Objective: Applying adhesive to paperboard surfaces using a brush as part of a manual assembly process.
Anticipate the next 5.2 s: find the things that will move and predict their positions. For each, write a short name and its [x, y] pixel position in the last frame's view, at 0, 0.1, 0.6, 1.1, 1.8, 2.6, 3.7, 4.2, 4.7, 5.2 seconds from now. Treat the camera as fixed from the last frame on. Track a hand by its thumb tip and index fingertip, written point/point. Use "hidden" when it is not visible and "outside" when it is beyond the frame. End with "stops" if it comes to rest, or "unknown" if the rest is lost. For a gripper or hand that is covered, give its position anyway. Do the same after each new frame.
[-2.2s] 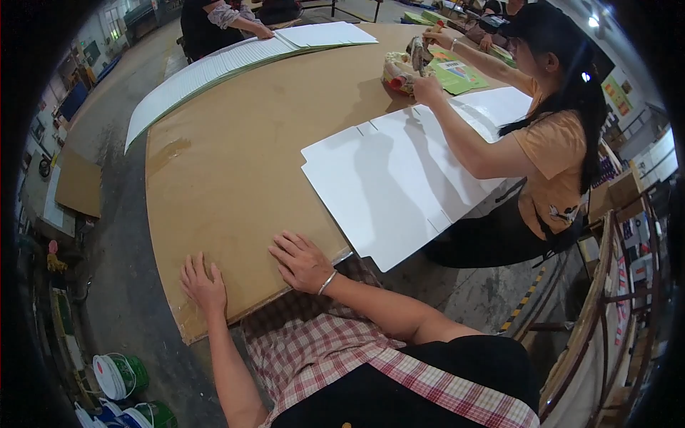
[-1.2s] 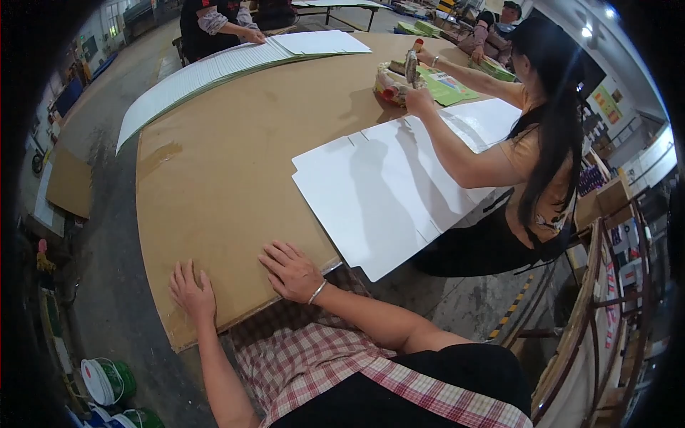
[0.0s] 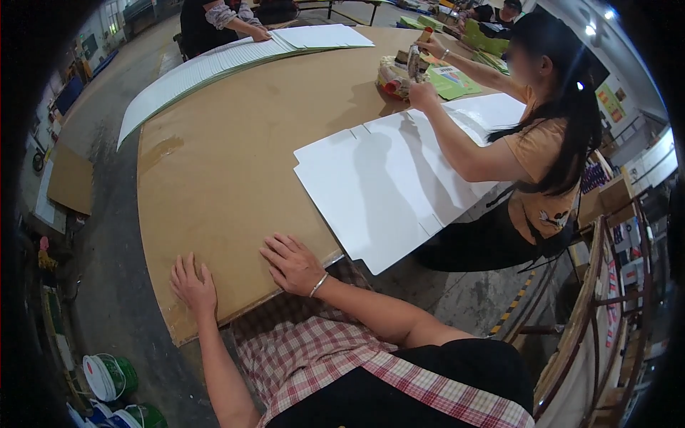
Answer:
left hand: [201, 269]/[188, 254] [201, 268]/[189, 255] [202, 268]/[188, 254] [202, 269]/[189, 255] [201, 268]/[189, 254] [201, 268]/[189, 254] [203, 268]/[191, 255] [202, 267]/[191, 254] [196, 267]/[185, 254] [186, 267]/[179, 256]

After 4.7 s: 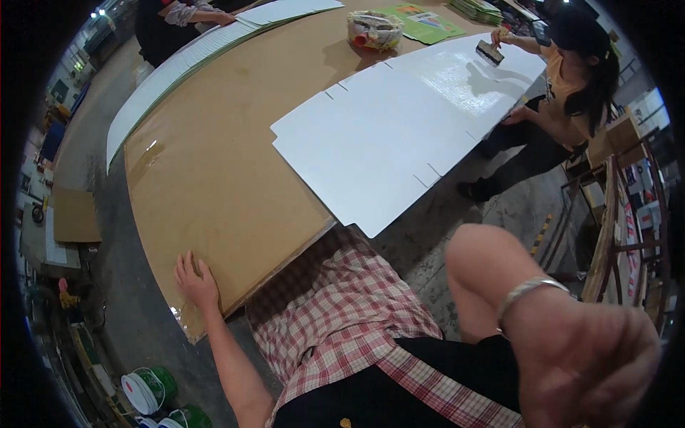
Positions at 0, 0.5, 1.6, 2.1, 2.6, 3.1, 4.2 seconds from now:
right hand: outside [249, 268]/[259, 268] stops

